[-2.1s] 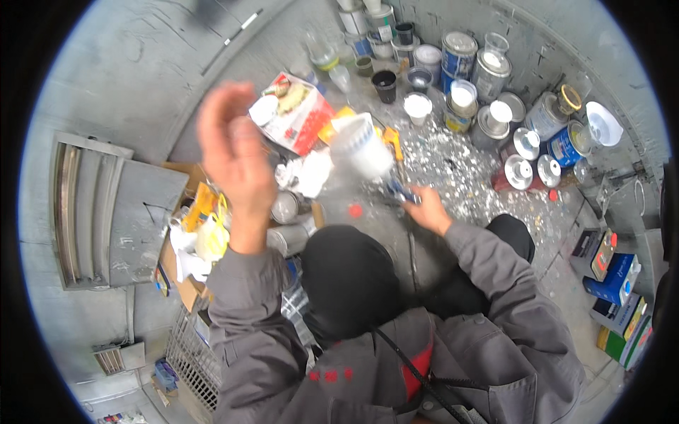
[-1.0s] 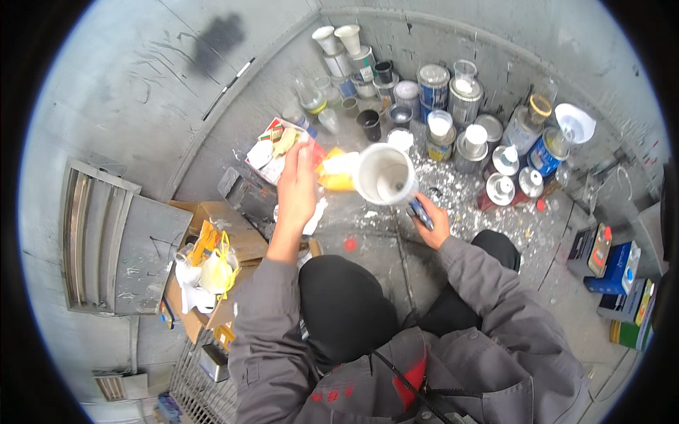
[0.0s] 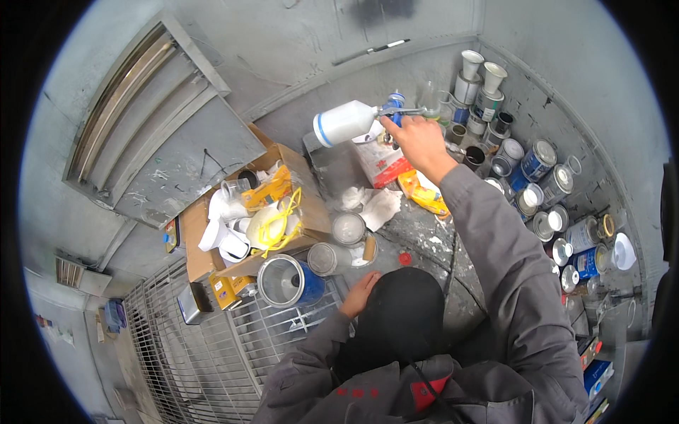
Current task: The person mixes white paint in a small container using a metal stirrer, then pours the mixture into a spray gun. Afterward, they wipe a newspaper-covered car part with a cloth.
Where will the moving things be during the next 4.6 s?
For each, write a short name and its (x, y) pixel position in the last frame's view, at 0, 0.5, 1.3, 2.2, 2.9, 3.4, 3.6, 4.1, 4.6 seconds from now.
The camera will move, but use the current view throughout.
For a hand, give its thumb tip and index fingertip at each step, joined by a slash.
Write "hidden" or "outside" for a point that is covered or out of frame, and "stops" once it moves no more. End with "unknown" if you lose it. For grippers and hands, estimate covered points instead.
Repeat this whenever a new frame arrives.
spray gun with white cup: (359, 120) (333, 113) hidden (631, 312) stops
translucent spray cup lid: hidden hidden (458, 258) hidden (428, 251) stops
left hand: (377, 280)/(379, 273) (380, 284)/(382, 273) (471, 249)/(467, 250) (402, 265)/(401, 258) (428, 265)/(434, 242) (452, 244)/(455, 240) (497, 238)/(501, 231) (480, 253)/(482, 253) (441, 174)/(439, 190)
right hand: (402, 137)/(385, 118) (369, 121)/(361, 117) unknown

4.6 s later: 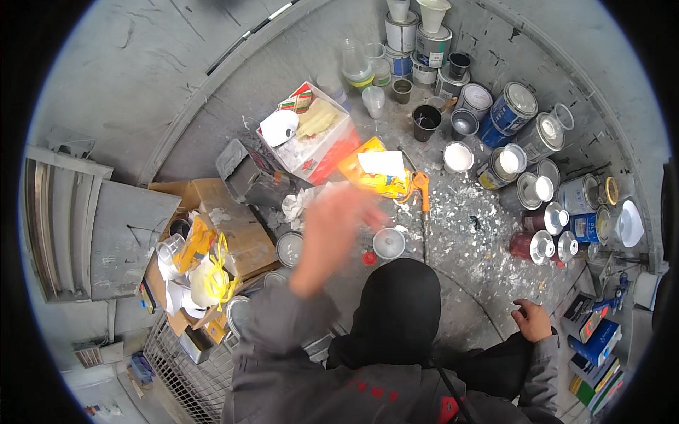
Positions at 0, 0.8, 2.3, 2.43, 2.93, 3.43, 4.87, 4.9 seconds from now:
white paper paint strainer: (279, 127) (408, 101) hidden hidden hidden hidden hidden hidden
left hand: (365, 194)/(371, 210) (393, 122)/(392, 114) (472, 192)/(467, 173) (490, 182)/(482, 159) (521, 205)/(520, 174) (530, 199)/(528, 172) unknown
right hand: (514, 315)/(517, 305) (486, 318)/(489, 309) (512, 355)/(521, 339) (507, 361)/(517, 343) (510, 371)/(521, 352) (517, 376)/(529, 359) unknown

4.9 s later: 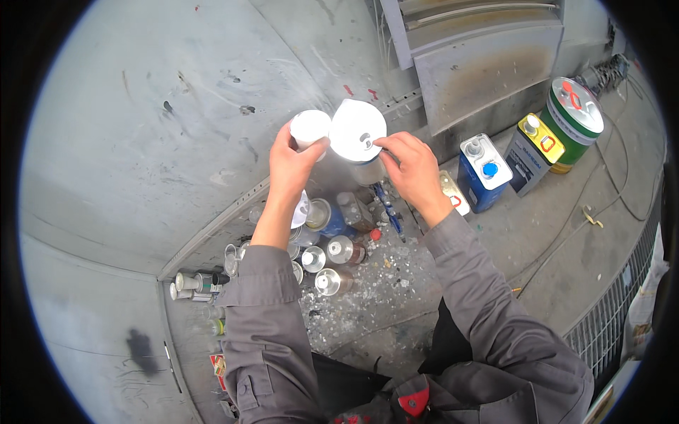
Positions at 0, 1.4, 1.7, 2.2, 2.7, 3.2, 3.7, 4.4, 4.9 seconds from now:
white paper paint strainer: (358, 130) (360, 132) (360, 132) (360, 132) (360, 132) (360, 132) (356, 133) (344, 111) (357, 126)
small plastic cup of white paint: (310, 130) (319, 123) (320, 122) (331, 118) (337, 120) (318, 113) (289, 125) (302, 156) (312, 159)
left hand: (326, 140)/(307, 121) (324, 139)/(305, 109) (323, 139)/(307, 106) (326, 128)/(338, 106) (336, 135)/(330, 103) (332, 123)/(314, 105) (281, 125)/(284, 121) (317, 164)/(299, 149) (326, 167)/(307, 148)
right hand: (385, 154)/(379, 141) (399, 142)/(399, 114) (397, 142)/(397, 114) (394, 138)/(394, 111) (397, 136)/(397, 109) (401, 135)/(394, 114) (395, 139)/(387, 130) (391, 127)/(386, 119) (395, 134)/(391, 129)

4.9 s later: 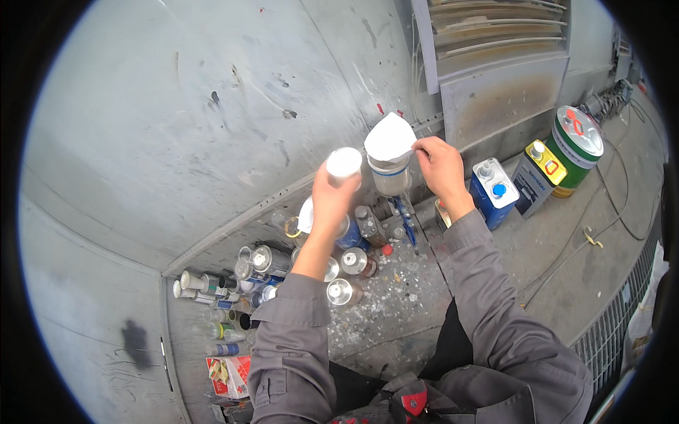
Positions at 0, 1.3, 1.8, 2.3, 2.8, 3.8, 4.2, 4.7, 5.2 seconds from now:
translucent spray cup lid: hidden hidden (300, 380) (310, 377) (277, 275) (408, 138) (397, 139) (321, 183) (389, 151)
white paper paint strainer: (390, 139) (286, 273) stops
small plastic cup of white paint: (344, 166) (300, 281) (305, 279) hidden hidden hidden hidden hidden hidden
left hand: (357, 175)/(339, 157) (306, 281)/(297, 276) (319, 353)/(325, 352) (323, 378)/(304, 369) (280, 285)/(263, 262) (396, 129)/(393, 131) (410, 158)/(403, 144) (421, 182)/(405, 159) (328, 405)/(321, 396)
right hand: (420, 151)/(417, 146) (396, 294)/(375, 274) (402, 304)/(384, 286) (392, 268)/(393, 247) (397, 223)/(404, 202) (395, 229)/(401, 206) (399, 226)/(404, 206) (412, 217)/(415, 208) (424, 194)/(425, 198)

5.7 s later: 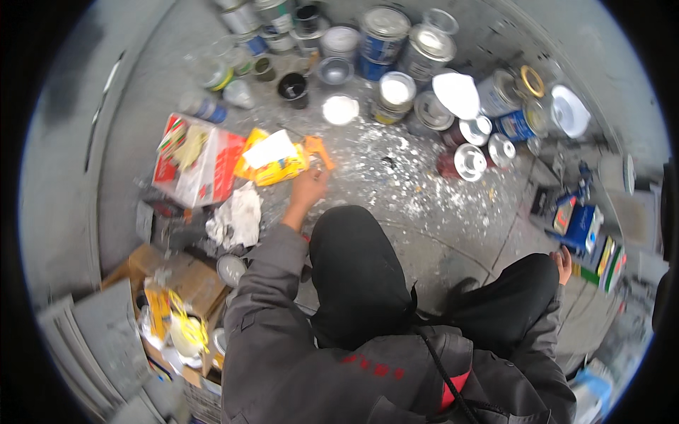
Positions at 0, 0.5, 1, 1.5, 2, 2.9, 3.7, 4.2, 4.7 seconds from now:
orange air blow gun: (317, 149) (306, 127) (522, 314) (510, 420) outside (539, 338) hidden hidden hidden
black air hose: (327, 193) (378, 249) (451, 329) (478, 364) (470, 375) (437, 241) (438, 250) (438, 256) (438, 256)
left hand: (325, 176)/(323, 181) (332, 164)/(330, 160) (489, 307)/(493, 302) (473, 379)/(491, 368) (467, 391)/(481, 383) (458, 238)/(457, 225) (502, 273)/(497, 266) (432, 312)/(429, 305) (255, 166)/(248, 160)
right hand: (558, 252)/(563, 245) (542, 336)/(552, 325) (566, 328)/(597, 288) outside/(521, 417) outside (535, 349)/(534, 338) (587, 286)/(587, 284) (539, 276)/(535, 277) (535, 285)/(535, 279)

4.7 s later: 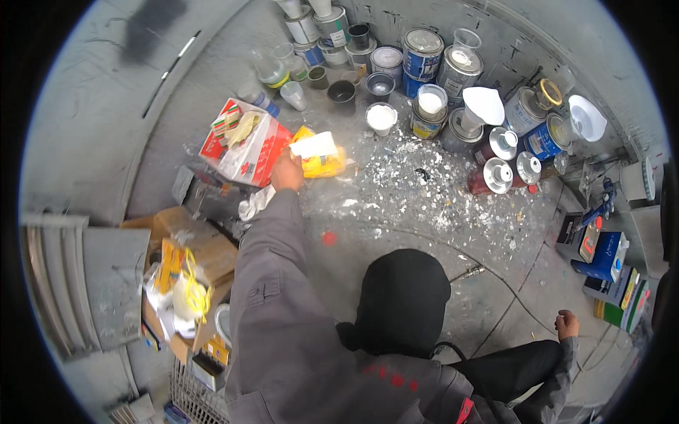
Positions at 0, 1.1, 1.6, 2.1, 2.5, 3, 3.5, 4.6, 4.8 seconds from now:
yellow wipe packet: (319, 158) (341, 229) (357, 214) (318, 153) (329, 160) stops
white wiping cloth: (314, 145) (345, 193) (415, 199) (422, 203) (421, 205) (415, 215) (445, 192) (569, 272) (558, 270)
white wiping cloth: hidden hidden hidden hidden (300, 131) (284, 150) (439, 176) (571, 269) (560, 267)
left hand: (297, 159)/(291, 153) (325, 227)/(323, 220) (350, 205)/(347, 205) (297, 143)/(296, 144) (284, 131)/(281, 131) (275, 124)/(273, 123) (427, 148)/(425, 146) (581, 255)/(574, 248) (570, 253)/(561, 246)
right hand: (558, 316)/(558, 311) (365, 188)/(374, 191) (435, 203)/(433, 203) (434, 210)/(432, 209) (431, 211)/(425, 210) (426, 213)/(420, 211) (458, 189)/(444, 181) (583, 278)/(574, 268) (612, 256)/(626, 260)

